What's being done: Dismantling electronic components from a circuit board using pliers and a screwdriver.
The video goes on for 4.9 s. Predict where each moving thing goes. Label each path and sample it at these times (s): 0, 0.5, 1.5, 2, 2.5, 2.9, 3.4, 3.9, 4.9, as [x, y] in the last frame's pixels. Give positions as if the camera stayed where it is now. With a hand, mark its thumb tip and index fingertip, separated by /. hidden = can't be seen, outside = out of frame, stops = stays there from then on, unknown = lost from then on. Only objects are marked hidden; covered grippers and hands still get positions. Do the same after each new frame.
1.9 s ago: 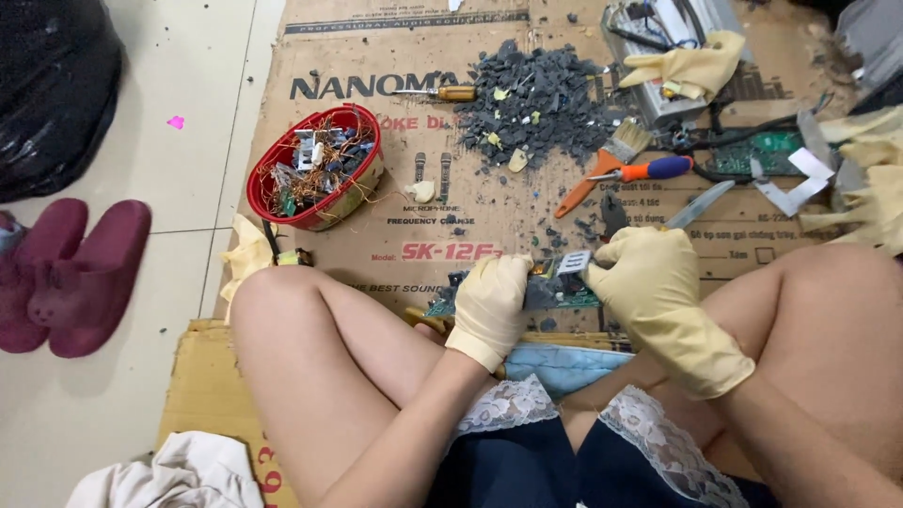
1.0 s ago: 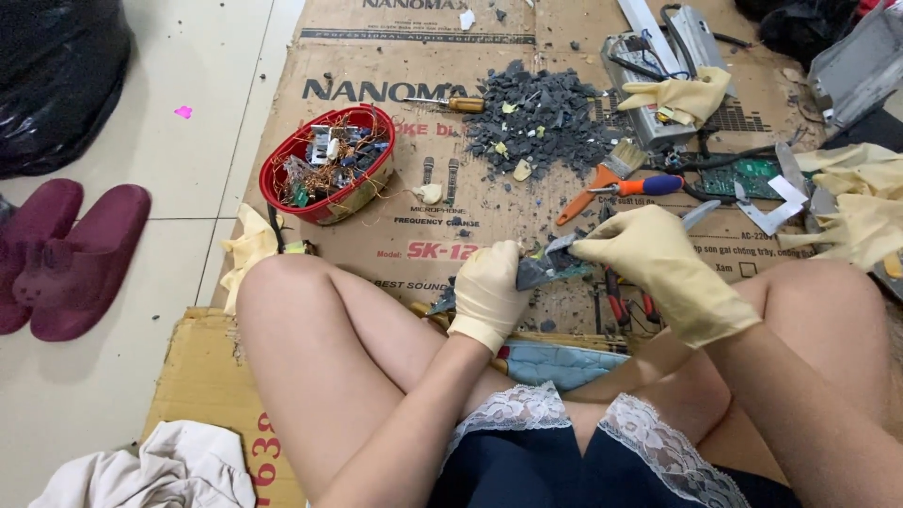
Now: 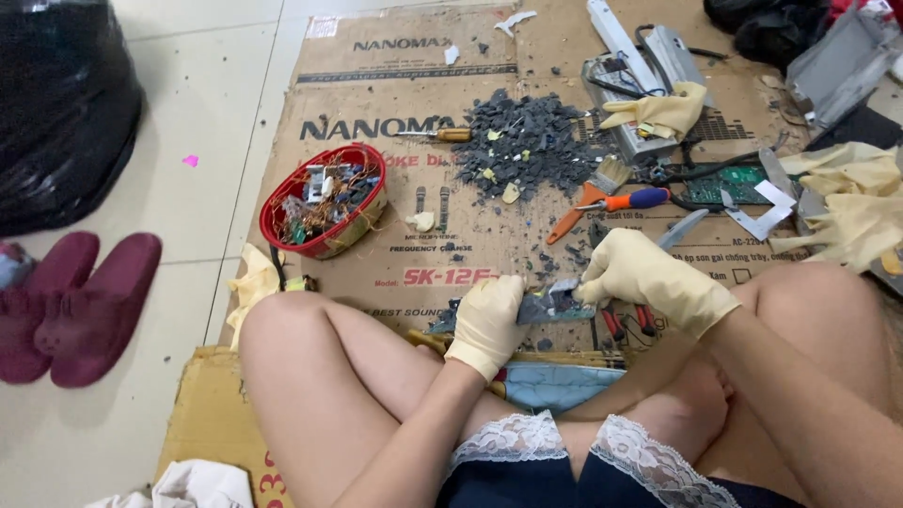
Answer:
long circuit board with gray coating: [519, 309] [522, 316] [513, 298] [521, 308] [520, 307] [521, 306] [514, 303] [492, 287] [460, 284]
red and black pliers: [621, 316] [621, 316] [621, 316] [621, 316] [621, 316] [621, 316] [612, 266] [628, 256] [592, 309]
left hand: [527, 311]/[518, 295] [528, 324]/[525, 298] [523, 303]/[514, 287] [534, 317]/[524, 296] [528, 314]/[522, 294] [528, 317]/[520, 293] [526, 304]/[520, 290] [508, 292]/[498, 274] [486, 274]/[490, 279]
right hand: [585, 299]/[584, 292] [589, 312]/[584, 306] [612, 270]/[611, 264] [578, 294]/[585, 294] [582, 294]/[583, 294] [585, 299]/[587, 302] [592, 291]/[623, 286] [613, 273]/[622, 275] [620, 334]/[617, 320]

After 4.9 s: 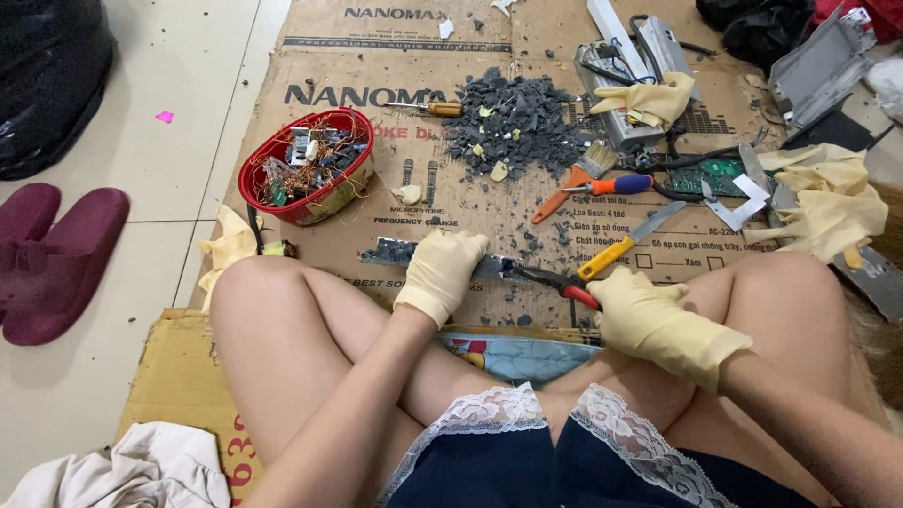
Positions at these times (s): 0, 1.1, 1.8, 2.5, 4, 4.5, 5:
long circuit board with gray coating: [443, 260] [456, 271] [452, 260] [469, 253] [441, 250] [455, 239] [492, 235]
red and black pliers: [571, 289] [563, 298] [595, 301] [598, 287] [419, 153] [660, 224] [635, 227]
left hand: [470, 251]/[473, 256] [480, 256]/[483, 265] [471, 253]/[476, 244] [468, 257]/[480, 236] [460, 244]/[465, 248] [479, 264]/[477, 238] [490, 255]/[490, 220]
right hand: [595, 317]/[593, 305] [583, 320]/[586, 307] [635, 330]/[633, 334] [641, 332]/[582, 312] [430, 185]/[441, 185] [616, 234]/[606, 246] [581, 219]/[560, 229]

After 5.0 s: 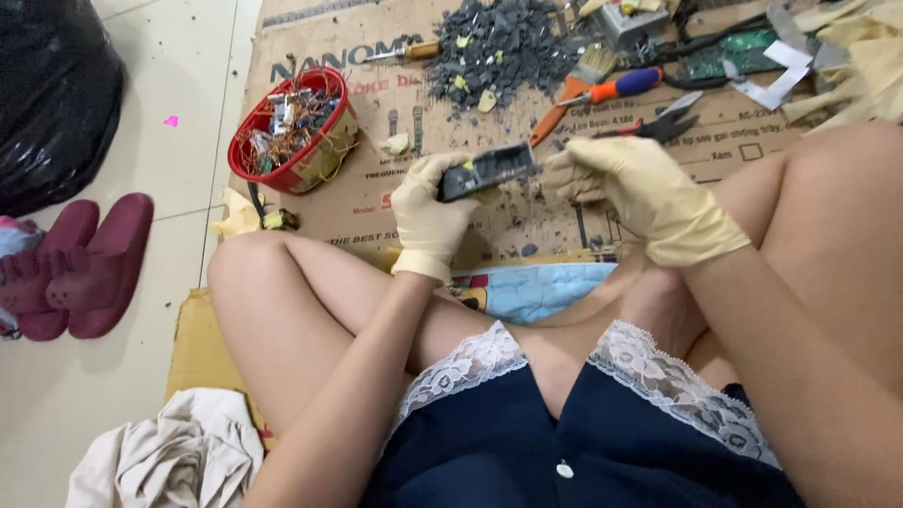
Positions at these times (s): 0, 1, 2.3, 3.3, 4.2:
long circuit board with gray coating: [477, 175] [494, 181] [495, 171] [532, 160] [508, 188]
left hand: [480, 198]/[469, 157] [504, 212]/[495, 154] [459, 160]/[476, 206] [521, 155]/[545, 140] [467, 164]/[517, 167]
right hand: [573, 136]/[554, 154] [535, 176]/[537, 155] [516, 186]/[505, 199] [555, 208]/[569, 220] [588, 195]/[596, 197]

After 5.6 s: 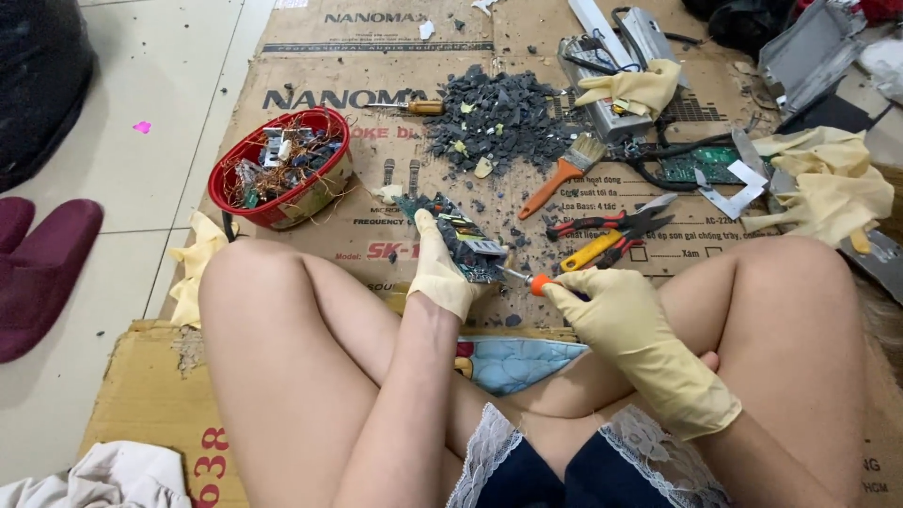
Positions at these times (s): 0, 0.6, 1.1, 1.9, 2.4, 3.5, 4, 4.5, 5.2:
orange and blue screwdriver: [550, 288] [538, 281] [537, 282] [518, 299] [526, 285] [517, 303] [512, 313] [540, 299] [529, 310]
left hand: [407, 208]/[461, 216] [414, 206]/[459, 219] [413, 208]/[459, 221] [418, 213]/[455, 219] [407, 213]/[450, 217] [405, 215]/[447, 228] [411, 219]/[448, 228] [461, 211]/[475, 239] [487, 222]/[470, 264]
right hand: [547, 296]/[554, 284] [532, 300]/[534, 276] [531, 297]/[533, 275] [507, 312]/[516, 296] [520, 297]/[519, 277] [504, 311]/[514, 304] [503, 309]/[513, 323] [529, 306]/[541, 292] [520, 319]/[526, 297]

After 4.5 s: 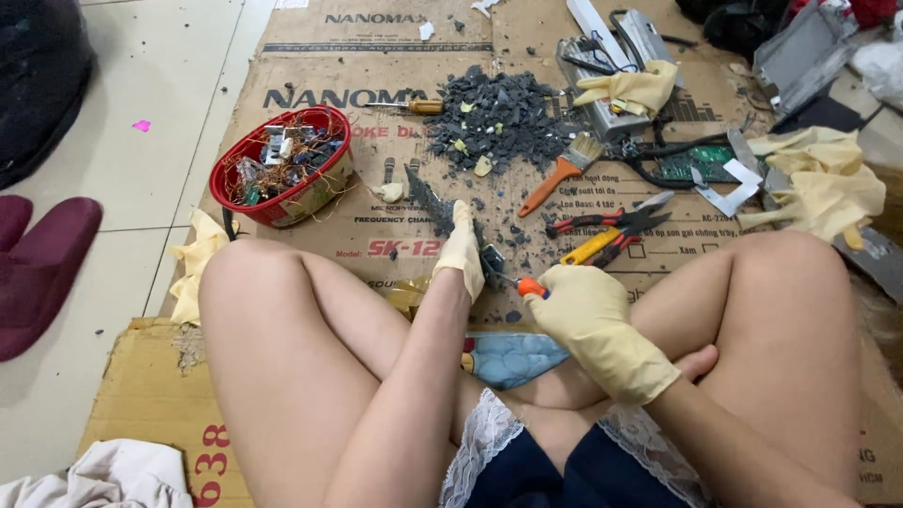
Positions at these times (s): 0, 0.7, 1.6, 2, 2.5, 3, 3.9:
long circuit board with gray coating: [449, 223] [463, 232] [458, 236] [485, 279] [473, 287] [455, 296] [452, 304]
orange and blue screwdriver: [539, 292] [527, 303] [542, 300] [595, 276] [567, 279] [548, 273] [525, 293]
left hand: [458, 205]/[472, 233] [486, 216]/[469, 258] [461, 265]/[468, 232] [497, 302]/[480, 274] [497, 301]/[488, 280] [476, 298]/[478, 286] [492, 312]/[478, 294]
right hand: [528, 299]/[540, 285] [519, 312]/[525, 290] [536, 302]/[546, 295] [588, 283]/[591, 299] [575, 263]/[556, 276] [537, 268]/[539, 281] [516, 283]/[535, 297]

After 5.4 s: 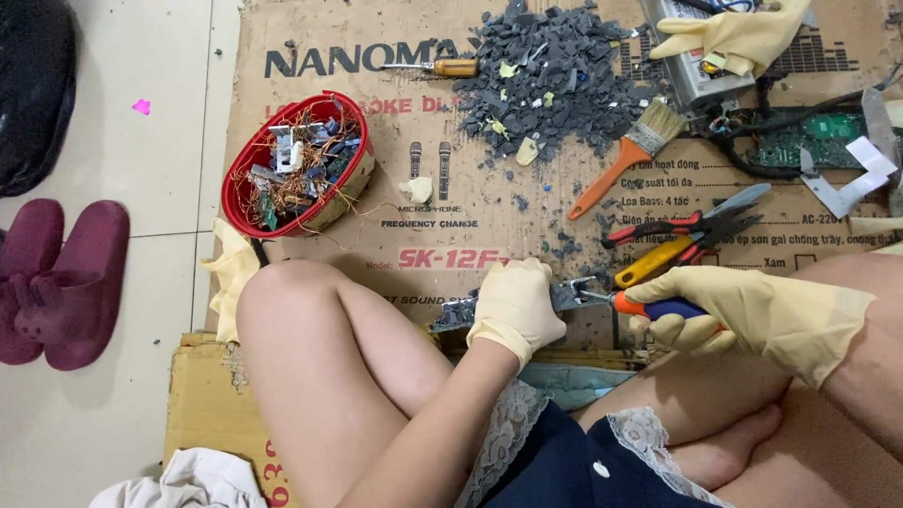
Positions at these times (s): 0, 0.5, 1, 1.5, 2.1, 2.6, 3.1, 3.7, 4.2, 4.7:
orange and blue screwdriver: [645, 306] [643, 309] [630, 312] [600, 336] [604, 341] [641, 313] [613, 317] [587, 335] [649, 312] [641, 296]
left hand: [546, 313]/[541, 292] [546, 317]/[541, 293] [546, 319]/[541, 298] [561, 330]/[543, 302] [559, 319]/[545, 298] [549, 316]/[543, 298] [550, 318]/[545, 299] [555, 312]/[548, 292] [548, 322]/[547, 301] [547, 320]/[544, 300]
right hand: [639, 297]/[651, 319] [638, 299]/[658, 318] [622, 309]/[634, 323] [581, 307]/[591, 333] [607, 307]/[593, 332] [654, 304]/[642, 327] [600, 307]/[606, 328] [578, 295]/[576, 314] [645, 305]/[654, 328] [639, 287]/[634, 300]

